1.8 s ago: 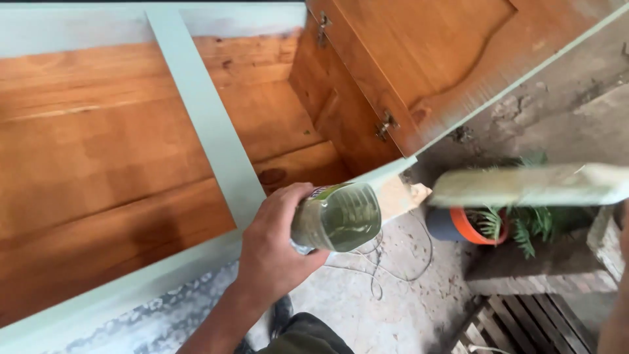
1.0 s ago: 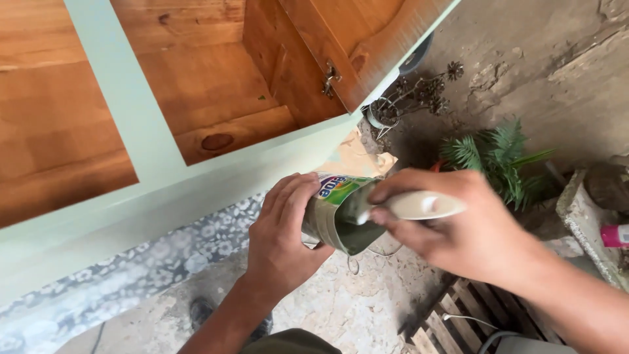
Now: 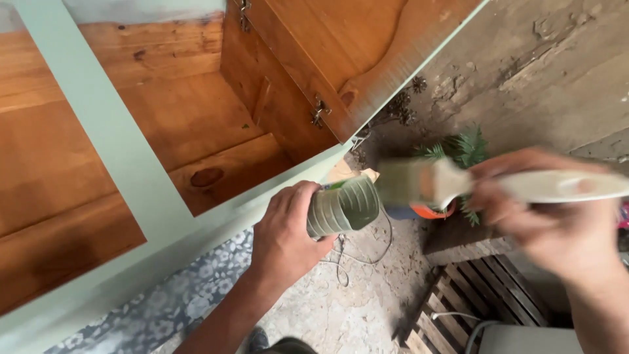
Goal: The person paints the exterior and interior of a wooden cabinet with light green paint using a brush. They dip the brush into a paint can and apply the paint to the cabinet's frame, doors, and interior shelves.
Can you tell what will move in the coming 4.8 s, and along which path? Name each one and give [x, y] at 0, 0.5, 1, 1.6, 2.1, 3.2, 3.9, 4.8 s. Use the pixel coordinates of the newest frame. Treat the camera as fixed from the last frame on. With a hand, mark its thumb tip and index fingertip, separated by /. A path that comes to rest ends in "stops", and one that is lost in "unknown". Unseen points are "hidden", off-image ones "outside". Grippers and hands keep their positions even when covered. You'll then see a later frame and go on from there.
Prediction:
white-handled paintbrush: [482, 184] [373, 120] [404, 90] [403, 63] outside outside outside outside
cut plastic bottle of green paint: [341, 207] [283, 207] [279, 207] [276, 214] [267, 227] [295, 206] [302, 200] [314, 196]
left hand: [330, 232]/[317, 190] [275, 237]/[252, 181] [271, 239]/[251, 180] [271, 246]/[248, 186] [247, 229]/[245, 201] [271, 198]/[268, 183] [270, 184]/[278, 185] [289, 188]/[297, 184]
right hand: [479, 195]/[477, 178] [370, 121]/[371, 117] [400, 92]/[396, 88] [419, 57]/[415, 56] outside outside outside outside

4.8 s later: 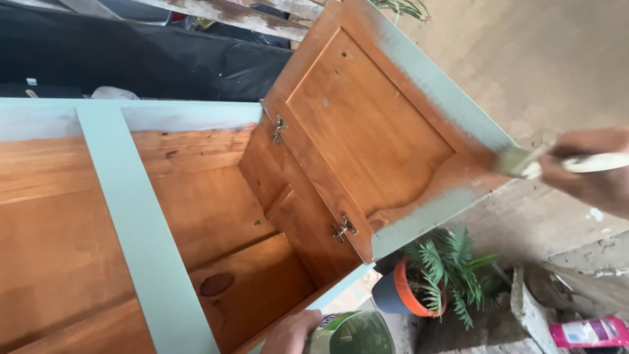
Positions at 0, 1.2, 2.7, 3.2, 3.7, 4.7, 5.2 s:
white-handled paintbrush: [555, 163] [446, 87] [397, 11] outside [452, 99] [566, 177] [498, 323]
cut plastic bottle of green paint: [351, 336] hidden hidden hidden [317, 343] [317, 339] [337, 345]
right hand: [539, 163]/[547, 169] [430, 73]/[455, 75] [391, 12]/[404, 17] outside [449, 103]/[460, 108] [550, 174]/[552, 173] [557, 330]/[553, 326]

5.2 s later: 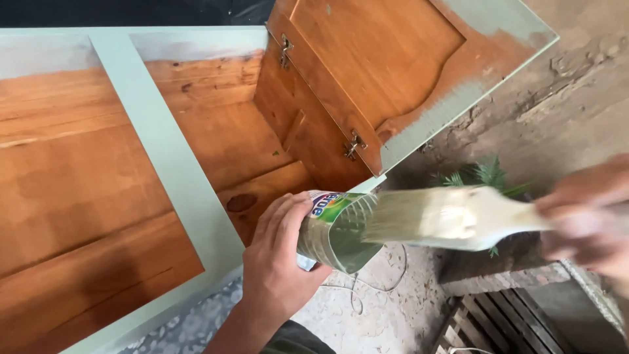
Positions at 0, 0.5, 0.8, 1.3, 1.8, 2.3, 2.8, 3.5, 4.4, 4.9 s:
white-handled paintbrush: [496, 216] [392, 249] [428, 247] [547, 180] outside outside [592, 1] [584, 21] [492, 58] [482, 70]
cut plastic bottle of green paint: [337, 230] [340, 237] [346, 231] [343, 207] [345, 213] [347, 225] [347, 230] [349, 234] [350, 240] [347, 241]
left hand: [329, 251]/[307, 203] [342, 246]/[311, 216] [334, 241]/[316, 209] [338, 235]/[315, 186] [338, 241]/[315, 191] [340, 251]/[318, 198] [341, 258]/[318, 206] [341, 260]/[319, 210] [341, 268]/[321, 217] [340, 268]/[316, 217]
right hand: [555, 215]/[552, 214] [367, 267]/[376, 250] [391, 257]/[397, 249] [541, 199]/[528, 175] outside outside [583, 1]/outside [561, 18]/[564, 10] [496, 49]/[481, 61] [497, 51]/[489, 54]

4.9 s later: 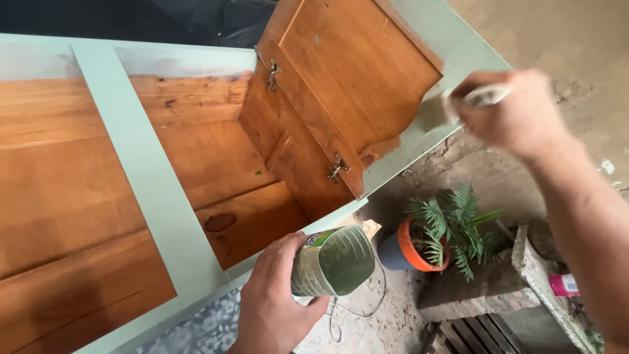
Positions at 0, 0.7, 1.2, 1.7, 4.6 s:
white-handled paintbrush: [460, 103] [493, 63] outside outside outside
cut plastic bottle of green paint: [332, 263] [320, 256] [314, 251] [316, 234] hidden
left hand: [324, 290]/[301, 237] [314, 285]/[286, 231] [304, 271]/[279, 232] [308, 260]/[281, 219] unknown
right hand: [473, 87]/[465, 90] [483, 59]/[494, 65] outside outside outside

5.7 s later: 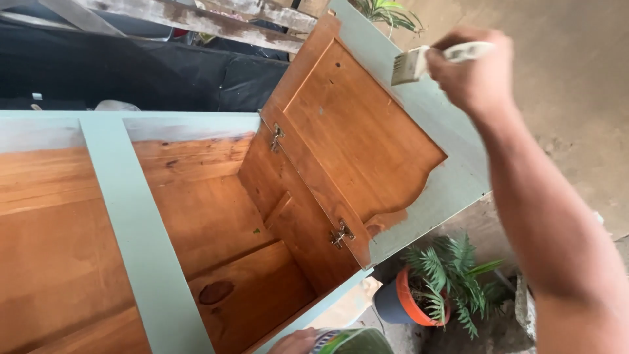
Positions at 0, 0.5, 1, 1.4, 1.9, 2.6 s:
white-handled paintbrush: [437, 59] [550, 101] [616, 180] [522, 234] [461, 226] [409, 232]
cut plastic bottle of green paint: [352, 343] outside outside outside outside outside
left hand: [325, 342]/[326, 346] outside/[330, 336] outside outside outside outside
right hand: [441, 59]/[439, 55] [535, 88]/[543, 88] [593, 168]/[602, 175] [519, 233]/[519, 231] [451, 222]/[447, 225] [413, 231]/[411, 230]

